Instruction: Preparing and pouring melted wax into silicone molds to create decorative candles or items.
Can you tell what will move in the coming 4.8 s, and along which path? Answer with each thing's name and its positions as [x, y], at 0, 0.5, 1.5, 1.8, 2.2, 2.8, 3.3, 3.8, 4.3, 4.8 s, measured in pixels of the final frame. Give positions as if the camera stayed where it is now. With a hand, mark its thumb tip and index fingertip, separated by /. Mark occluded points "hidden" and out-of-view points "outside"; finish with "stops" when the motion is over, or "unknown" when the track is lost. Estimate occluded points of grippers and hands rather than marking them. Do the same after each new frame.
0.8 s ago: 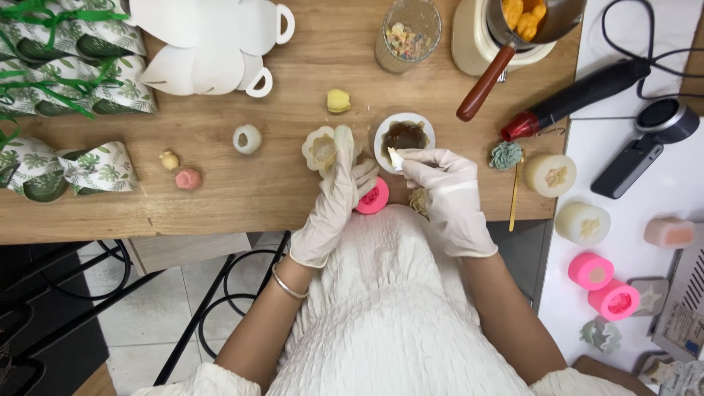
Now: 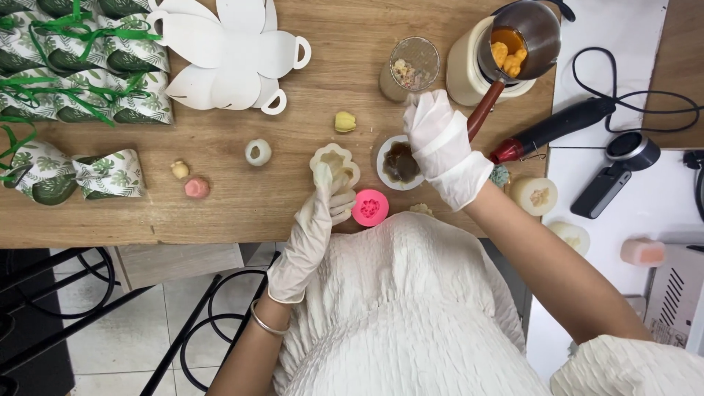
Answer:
small white pointed scraper: [450, 171] [512, 174] [409, 160] [407, 162] [412, 162] [443, 156] [468, 151] [467, 154] [467, 154] hidden
white round mold with brown wax: [400, 163] [400, 163] [400, 163] [400, 163] [400, 163] [400, 163] [400, 163] [400, 163] [400, 163] [385, 156]
left hand: [316, 179]/[342, 175] [425, 204]/[384, 110] [397, 187]/[354, 117] [393, 186]/[348, 120] [390, 182]/[342, 114] [385, 197]/[340, 134] [367, 161]/[362, 138] [292, 124]/[282, 86] [352, 140]/[286, 102] [377, 189]/[363, 107]
right hand: [411, 115]/[411, 108] [511, 182]/[521, 174] [408, 171]/[406, 161] [404, 166]/[404, 160] [418, 168]/[414, 158] [423, 97]/[424, 92] [470, 161]/[473, 151] [346, 226]/[361, 218] [331, 258]/[342, 251] [385, 191]/[400, 110]

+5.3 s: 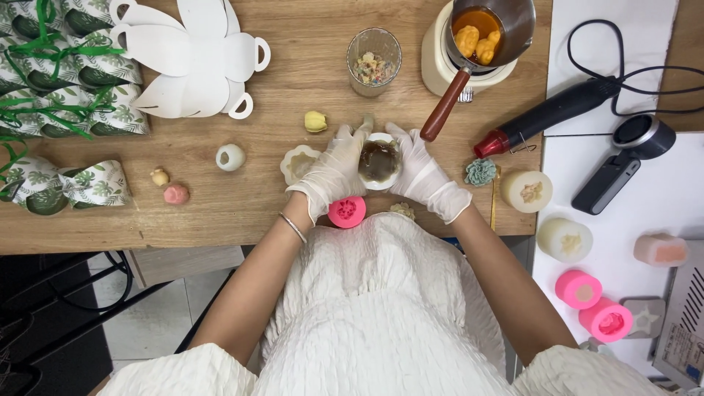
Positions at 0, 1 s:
white round mold with brown wax: [378, 161] [377, 181]
left hand: [367, 190]/[368, 114] [365, 210]/[364, 130]
right hand: [373, 187]/[390, 125] [375, 209]/[391, 138]

